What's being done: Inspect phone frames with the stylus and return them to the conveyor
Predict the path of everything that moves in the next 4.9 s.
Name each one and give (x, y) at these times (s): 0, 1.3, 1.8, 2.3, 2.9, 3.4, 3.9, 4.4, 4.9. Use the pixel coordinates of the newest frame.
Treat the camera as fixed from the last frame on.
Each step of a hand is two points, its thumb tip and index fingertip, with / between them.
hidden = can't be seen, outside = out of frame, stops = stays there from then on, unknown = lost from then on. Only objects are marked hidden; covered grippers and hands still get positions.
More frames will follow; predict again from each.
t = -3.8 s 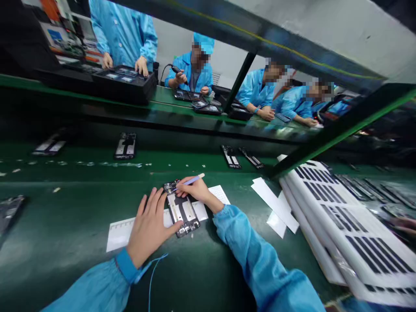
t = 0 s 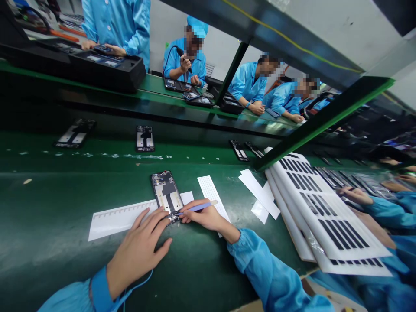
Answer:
purple tweezer-like stylus: (199, 207) (197, 211) (199, 206) (202, 196) (193, 152) (164, 144) (171, 220) (251, 217) (248, 218)
black phone frame: (167, 196) (167, 195) (167, 195) (167, 202) (191, 144) (229, 146) stops
black phone frame: (145, 139) (145, 139) (145, 139) (145, 139) (145, 139) (165, 136) (154, 196) (153, 203) (153, 203)
left hand: (168, 237)/(171, 221) (169, 238)/(171, 222) (169, 237)/(170, 222) (166, 235)/(169, 217) (162, 239)/(169, 228) (160, 233)/(167, 223) (158, 226)/(160, 210) (214, 255)/(226, 238) (221, 252)/(227, 230)
right hand: (183, 213)/(179, 212) (182, 221)/(179, 216) (185, 213)/(181, 211) (188, 192)/(186, 191) (192, 155)/(199, 146) (158, 147)/(172, 137) (158, 220)/(166, 201) (241, 215)/(235, 208) (234, 219)/(231, 219)

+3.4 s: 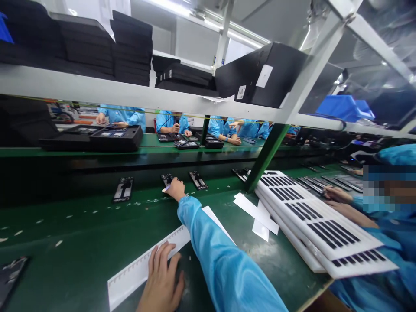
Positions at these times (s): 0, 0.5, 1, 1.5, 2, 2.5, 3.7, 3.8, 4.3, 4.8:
purple tweezer-like stylus: (167, 188) (184, 254) (251, 236) (251, 239) (250, 240) (252, 238) (251, 238) (250, 238) (251, 237) (184, 216)
black phone frame: (168, 181) (168, 233) (166, 243) stops
left hand: (177, 272)/(181, 258) (174, 264)/(173, 246) (230, 284)/(235, 262) (236, 281)/(236, 256) (236, 281)/(236, 256) (236, 284)/(236, 257) (236, 283)/(236, 257) (236, 283)/(236, 257) (236, 282)/(237, 256) (155, 255)/(154, 241)
right hand: (163, 192)/(173, 181) (173, 257)/(177, 237) (242, 236)/(238, 232) (239, 243)/(238, 245) (238, 243)/(237, 245) (239, 240)/(237, 243) (238, 242)/(237, 244) (238, 242)/(237, 244) (240, 240)/(238, 242) (170, 225)/(170, 225)

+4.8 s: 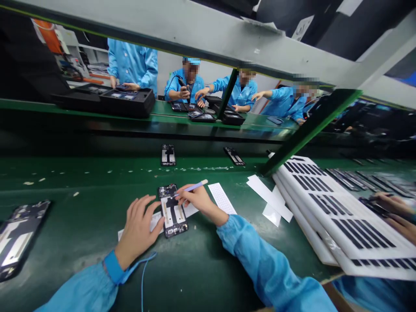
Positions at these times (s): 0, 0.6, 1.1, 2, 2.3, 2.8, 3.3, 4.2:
purple tweezer-like stylus: (192, 187) (181, 184) (196, 172) (207, 188) (210, 193) (201, 215) stops
left hand: (161, 218)/(160, 205) (166, 217)/(161, 197) (165, 213)/(164, 195) (191, 217)/(194, 202) (177, 223)/(176, 208) (174, 245)/(175, 229) (175, 245)/(176, 228) (178, 246)/(178, 232)
right hand: (178, 193)/(177, 194) (170, 191)/(168, 191) (184, 177)/(183, 177) (197, 193)/(196, 193) (197, 195)/(196, 196) (189, 221)/(187, 221) (186, 223)/(185, 223) (185, 224)/(185, 220)

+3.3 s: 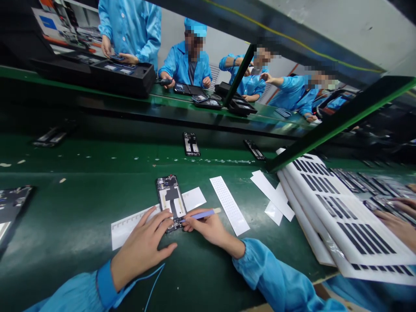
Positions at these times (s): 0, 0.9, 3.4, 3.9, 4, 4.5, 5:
purple tweezer-like stylus: (202, 215) (200, 214) (206, 143) (194, 201) (225, 193) (256, 200) (259, 217)
black phone frame: (171, 203) (171, 201) (195, 137) (199, 140) stops
black phone frame: (191, 144) (191, 144) (191, 144) (171, 203) (170, 203) stops
right hand: (186, 220)/(184, 219) (184, 220)/(184, 215) (195, 150)/(204, 145) (183, 204)/(189, 187) (214, 192)/(213, 182) (252, 200)/(244, 193) (249, 215)/(246, 216)

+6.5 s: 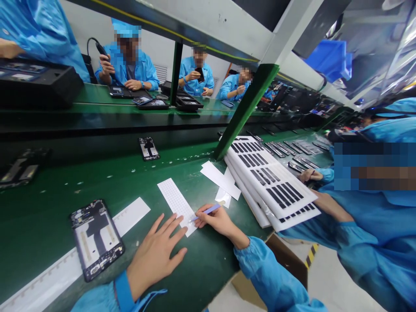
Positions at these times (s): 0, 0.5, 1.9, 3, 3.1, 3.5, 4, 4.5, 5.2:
purple tweezer-like stylus: (208, 211) (155, 200) (143, 195) (136, 231) (134, 239) stops
black phone frame: (97, 238) (92, 236) (98, 232) (90, 241) (90, 243) (92, 242) (89, 242) (88, 244) (85, 245)
left hand: (181, 247)/(187, 230) (105, 280)/(114, 262) (121, 236)/(124, 215) (83, 281)/(82, 259) (86, 291)/(89, 267) (94, 291)/(98, 269) (92, 292)/(102, 271) (93, 293)/(95, 275) (92, 292)/(103, 272)
right hand: (196, 214)/(195, 214) (134, 210)/(139, 209) (131, 205)/(135, 204) (113, 243)/(119, 240) (108, 256)/(113, 252) (110, 257)/(114, 254) (112, 258)/(113, 258) (111, 257)/(114, 257) (110, 259)/(112, 254)

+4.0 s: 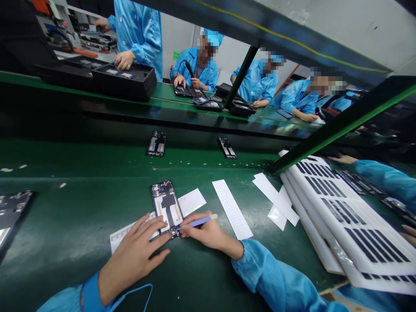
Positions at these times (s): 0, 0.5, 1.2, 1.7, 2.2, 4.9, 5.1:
purple tweezer-like stylus: (199, 221) (199, 221) (199, 222) (198, 224) (198, 223) (239, 194) (262, 198)
black phone frame: (167, 209) (167, 210) (167, 210) (166, 211) (167, 212) (240, 147) (240, 147)
black phone frame: (157, 144) (157, 144) (157, 144) (157, 144) (157, 144) (166, 195) (164, 197)
left hand: (165, 248)/(172, 235) (165, 249)/(167, 236) (165, 248)/(173, 237) (165, 250)/(165, 235) (166, 249)/(164, 236) (171, 244)/(179, 227) (201, 251)/(211, 236)
right hand: (183, 228)/(180, 229) (183, 228)/(181, 228) (182, 229)/(180, 226) (180, 233)/(179, 231) (183, 227)/(181, 227) (228, 182)/(219, 175) (261, 186)/(243, 193)

